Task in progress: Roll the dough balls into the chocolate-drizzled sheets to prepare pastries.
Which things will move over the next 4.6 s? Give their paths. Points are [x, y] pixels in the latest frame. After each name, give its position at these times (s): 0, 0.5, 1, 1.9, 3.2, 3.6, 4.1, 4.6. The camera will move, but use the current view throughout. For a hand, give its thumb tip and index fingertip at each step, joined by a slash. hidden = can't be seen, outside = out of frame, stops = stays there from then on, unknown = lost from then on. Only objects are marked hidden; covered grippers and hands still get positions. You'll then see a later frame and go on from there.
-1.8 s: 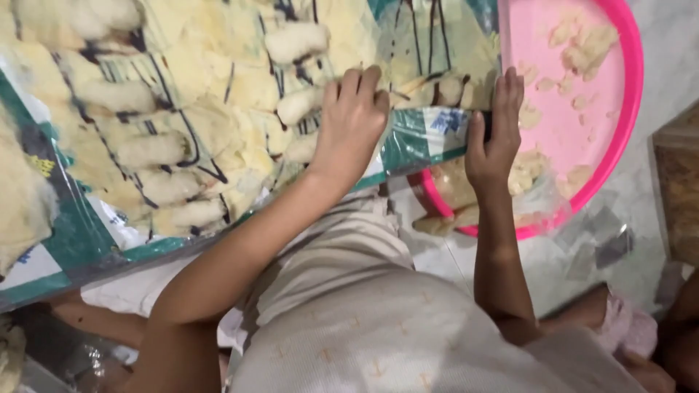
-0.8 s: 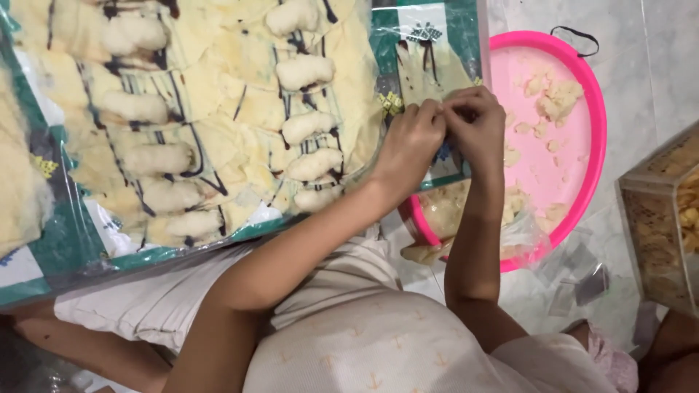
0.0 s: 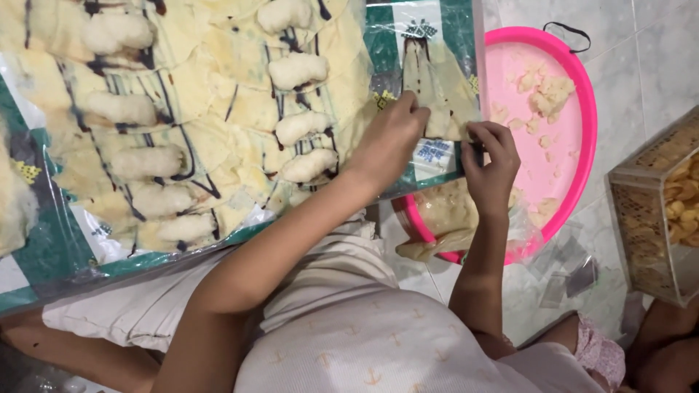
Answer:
chocolate-striped pastry roll: [443, 118] [433, 98] [428, 88] [429, 80] [441, 12] hidden hidden hidden
left hand: [406, 128]/[418, 130] [443, 100]/[431, 65] [417, 114]/[434, 107] [409, 93]/[405, 58] [432, 24]/[412, 35] outside outside outside
right hand: [468, 141]/[470, 124] [410, 149]/[408, 143] [394, 145]/[402, 137] [452, 86]/[459, 64] [444, 22]/outside outside outside outside

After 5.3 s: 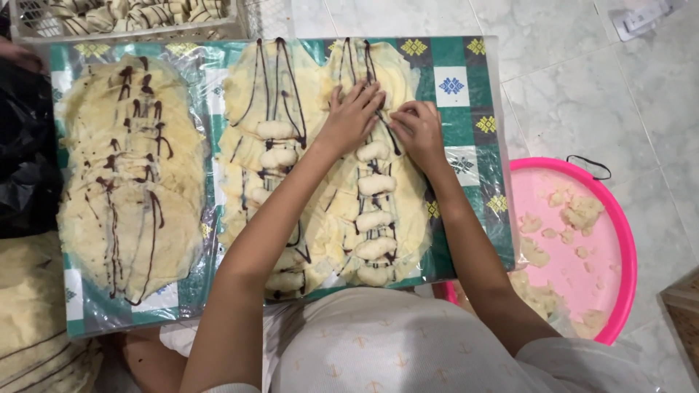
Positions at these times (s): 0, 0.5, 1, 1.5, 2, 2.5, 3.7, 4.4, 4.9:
dough ball with chocolate-drizzled wrapper: [371, 100] [377, 95] [369, 93] [369, 98] [362, 96] [382, 96] [373, 83] [368, 76] [369, 68]
left hand: [377, 119]/[384, 94] [374, 105]/[384, 84] [366, 108]/[366, 77] [369, 114]/[356, 82] [328, 104]/[328, 109] [370, 113]/[393, 94] [352, 75]/[366, 60] stops
right hand: [387, 124]/[390, 117] [394, 83]/[390, 85] [366, 119]/[373, 87] [377, 111]/[389, 85] [413, 108]/[403, 99] [413, 104]/[407, 99] [382, 104]/[373, 92] [377, 67]/[378, 47] [378, 79]/[376, 58]

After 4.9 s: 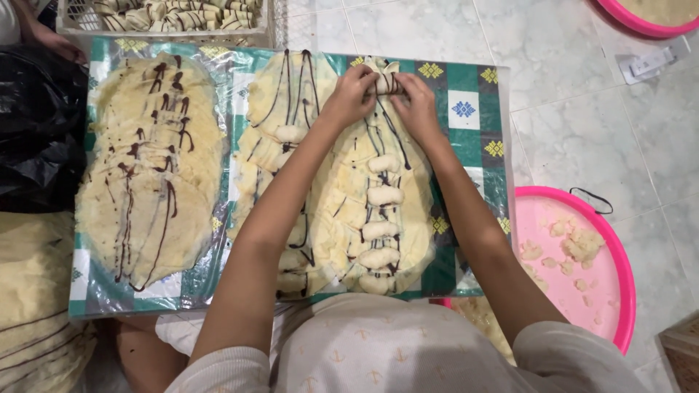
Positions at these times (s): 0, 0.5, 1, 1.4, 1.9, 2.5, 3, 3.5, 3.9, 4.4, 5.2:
dough ball with chocolate-drizzled wrapper: [386, 84] [384, 61] [409, 82] [461, 137] stops
dough ball with chocolate-drizzled wrapper: [383, 164] [383, 164] [383, 164] [383, 164] [388, 145] [375, 136] [384, 134] [383, 135] [397, 135] [388, 133] [383, 125]
left hand: [373, 89]/[380, 76] [382, 54]/[381, 57] [396, 79]/[395, 89] [382, 179]/[395, 140] [386, 149]/[387, 128] [366, 150]/[367, 129] [382, 157]/[369, 124] [364, 140]/[369, 136] [388, 142]/[399, 127] [379, 112]/[378, 104] [374, 123]/[380, 107]
right hand: [393, 96]/[393, 76] [385, 61]/[382, 51] [428, 79]/[414, 73] [459, 153]/[462, 143] [387, 151]/[396, 124] [370, 162]/[372, 130] [384, 154]/[397, 126] [406, 145]/[414, 118] [414, 154]/[411, 134] [402, 136]/[397, 132] [385, 151]/[385, 130]

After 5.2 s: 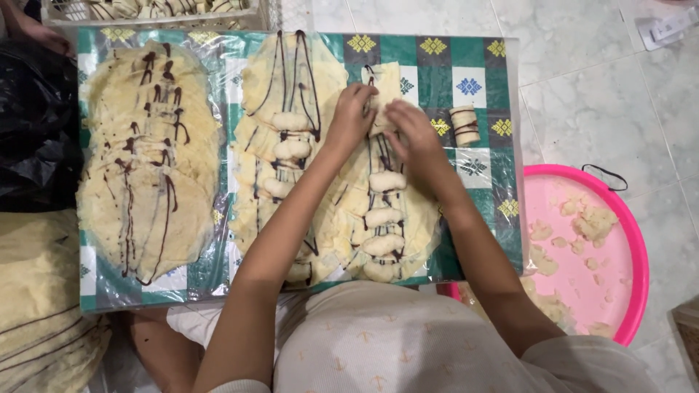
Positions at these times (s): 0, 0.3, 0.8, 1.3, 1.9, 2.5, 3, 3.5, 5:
dough ball with chocolate-drizzled wrapper: [382, 111] [382, 117] [381, 96] [382, 76] [384, 55] [509, 109] [495, 123] stops
dough ball with chocolate-drizzled wrapper: [387, 181] [387, 181] [387, 181] [387, 181] [387, 181] [387, 181] [390, 175] [386, 151] [395, 153]
left hand: [374, 109]/[379, 92] [364, 136]/[380, 104] [369, 97]/[365, 82] [371, 77]/[367, 52] [377, 65]/[373, 42] [385, 195]/[396, 152] [386, 181]/[391, 155] [379, 164]/[387, 151] [389, 159]/[395, 155]
right hand: [385, 139]/[384, 118] [391, 127]/[384, 106] [400, 98]/[409, 76] [391, 73]/[393, 47] [386, 62]/[383, 44] [507, 113]/[520, 104] [389, 189]/[395, 149] [392, 171]/[388, 163] [417, 162]/[422, 139]

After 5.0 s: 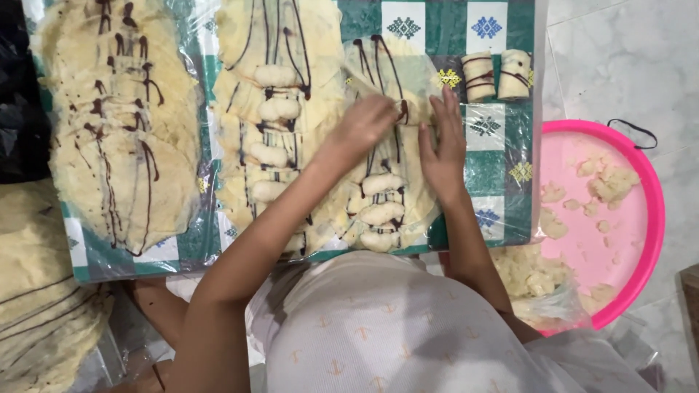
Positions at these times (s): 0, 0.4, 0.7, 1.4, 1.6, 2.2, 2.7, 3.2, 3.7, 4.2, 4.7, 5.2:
dough ball with chocolate-drizzled wrapper: [398, 111] [397, 111] [392, 109] [412, 110] [403, 110] [386, 107] [380, 106] [382, 106] [383, 104] [381, 105] [394, 108] [395, 108]
left hand: [391, 119]/[398, 115] [386, 119]/[390, 108] [385, 118]/[383, 118] [403, 96]/[415, 90] [387, 93]/[405, 74] [361, 47]/[358, 51] [356, 39]/[360, 41] [377, 75]/[370, 67] [377, 64]/[374, 53] [379, 43]/[375, 40] [392, 79]/[396, 76] [386, 87]/[392, 65]
right hand: [422, 123]/[429, 96] [434, 126]/[429, 106] [388, 100]/[375, 81] [447, 130]/[432, 115] [451, 128]/[436, 112] [386, 105]/[375, 72] [376, 101]/[364, 73] [382, 97]/[372, 68] [383, 92]/[383, 54] [370, 88]/[370, 52] [436, 110]/[423, 85] [429, 110]/[424, 102]

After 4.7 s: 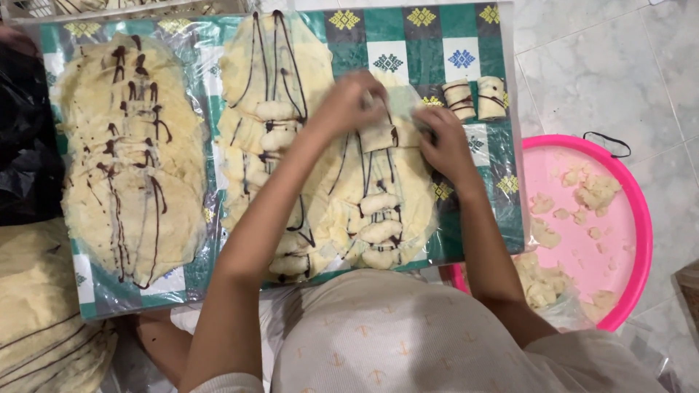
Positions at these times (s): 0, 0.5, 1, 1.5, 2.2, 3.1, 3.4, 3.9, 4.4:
dough ball with chocolate-drizzled wrapper: [386, 133] [387, 133] [381, 122] [379, 134] [374, 111] [371, 68] [400, 96] [455, 115] [455, 115]
left hand: [382, 108]/[386, 105] [378, 115]/[381, 96] [372, 116]/[373, 89] [358, 153]/[376, 129] [361, 119]/[361, 100] [359, 72]/[369, 56] [387, 117]/[387, 82] [388, 205]/[398, 163] [377, 211]/[378, 186]
right hand: [424, 133]/[411, 112] [417, 133]/[413, 126] [366, 162]/[362, 151] [390, 154]/[379, 129] [383, 120]/[384, 107] [381, 72]/[375, 55] [413, 86]/[414, 81] [391, 195]/[408, 158] [383, 215]/[383, 167]

